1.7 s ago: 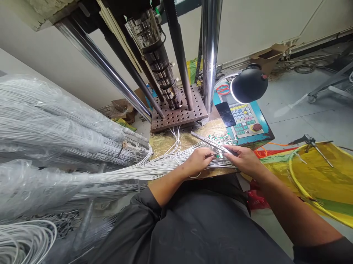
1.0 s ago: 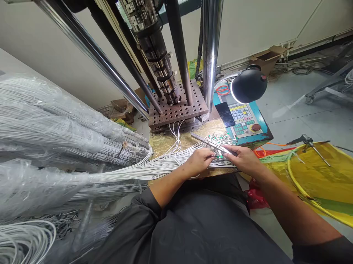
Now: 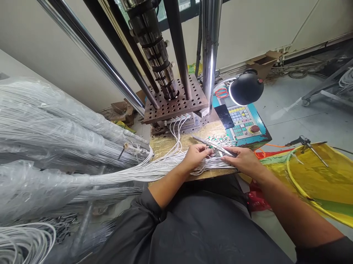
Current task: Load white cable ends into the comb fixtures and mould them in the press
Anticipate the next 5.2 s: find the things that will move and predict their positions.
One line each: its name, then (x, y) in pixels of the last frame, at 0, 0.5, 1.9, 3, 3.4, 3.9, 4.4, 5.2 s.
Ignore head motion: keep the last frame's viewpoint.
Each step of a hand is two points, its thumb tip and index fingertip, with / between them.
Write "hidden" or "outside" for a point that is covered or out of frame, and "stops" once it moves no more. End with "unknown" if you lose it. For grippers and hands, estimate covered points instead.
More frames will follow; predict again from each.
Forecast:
left hand: (214, 150)/(210, 155) (213, 147)/(210, 150) (207, 159)/(207, 163) (205, 151)/(205, 151) (204, 152)/(206, 152) (204, 152)/(206, 151) (205, 151)/(206, 150) (202, 145)/(201, 151)

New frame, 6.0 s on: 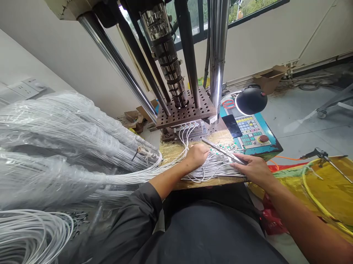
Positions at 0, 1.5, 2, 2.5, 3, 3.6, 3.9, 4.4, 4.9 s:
white cables with green ends: (203, 163) (204, 165) (210, 165) (208, 165) (212, 165) stops
left hand: (208, 151)/(207, 157) (211, 153)/(209, 155) (219, 164)/(216, 167) (205, 159)/(210, 159) (233, 157)/(235, 158) (223, 161)/(219, 163) (224, 160)/(220, 163) (224, 160)/(221, 163) (223, 160)/(218, 159)

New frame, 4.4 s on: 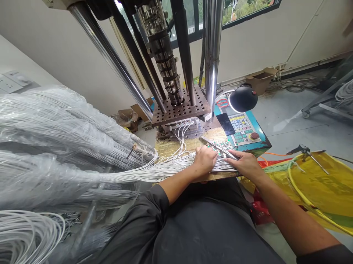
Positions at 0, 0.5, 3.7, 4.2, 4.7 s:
metal comb fixture bar: (219, 148) (218, 149) (212, 146) stops
metal comb fixture bar: (183, 123) (183, 123) hidden hidden (194, 127)
small bunch of white cables: (180, 135) (180, 135) (180, 137) (178, 137) (175, 141)
white cables with green ends: (210, 161) (208, 161) (199, 162) stops
left hand: (218, 156)/(215, 159) (217, 156)/(212, 155) (183, 132)/(185, 135) (183, 130)/(182, 134) (181, 138)/(178, 141)

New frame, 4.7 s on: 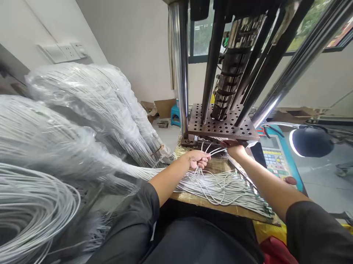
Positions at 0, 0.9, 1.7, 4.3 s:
metal comb fixture bar: (247, 178) hidden (254, 184) hidden
metal comb fixture bar: (227, 147) (203, 154) (198, 151) hidden
small bunch of white cables: (204, 156) hidden (172, 157) (172, 157)
white cables with green ends: (223, 188) (223, 188) (224, 185) (213, 159)
right hand: (220, 142)/(222, 143) (213, 156)/(214, 157) (263, 198)/(262, 188) (223, 146)/(217, 144)

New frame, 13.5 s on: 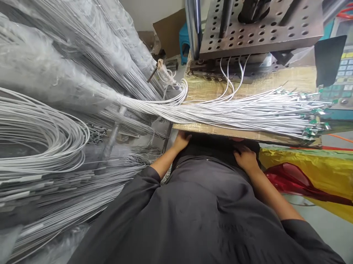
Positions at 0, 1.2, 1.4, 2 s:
left hand: (190, 135)/(189, 129) (192, 141)/(193, 139) (192, 141)/(192, 139) (185, 144)/(185, 140)
right hand: (235, 150)/(232, 146) (225, 146)/(230, 137) (226, 144)/(227, 142) (225, 143)/(227, 145)

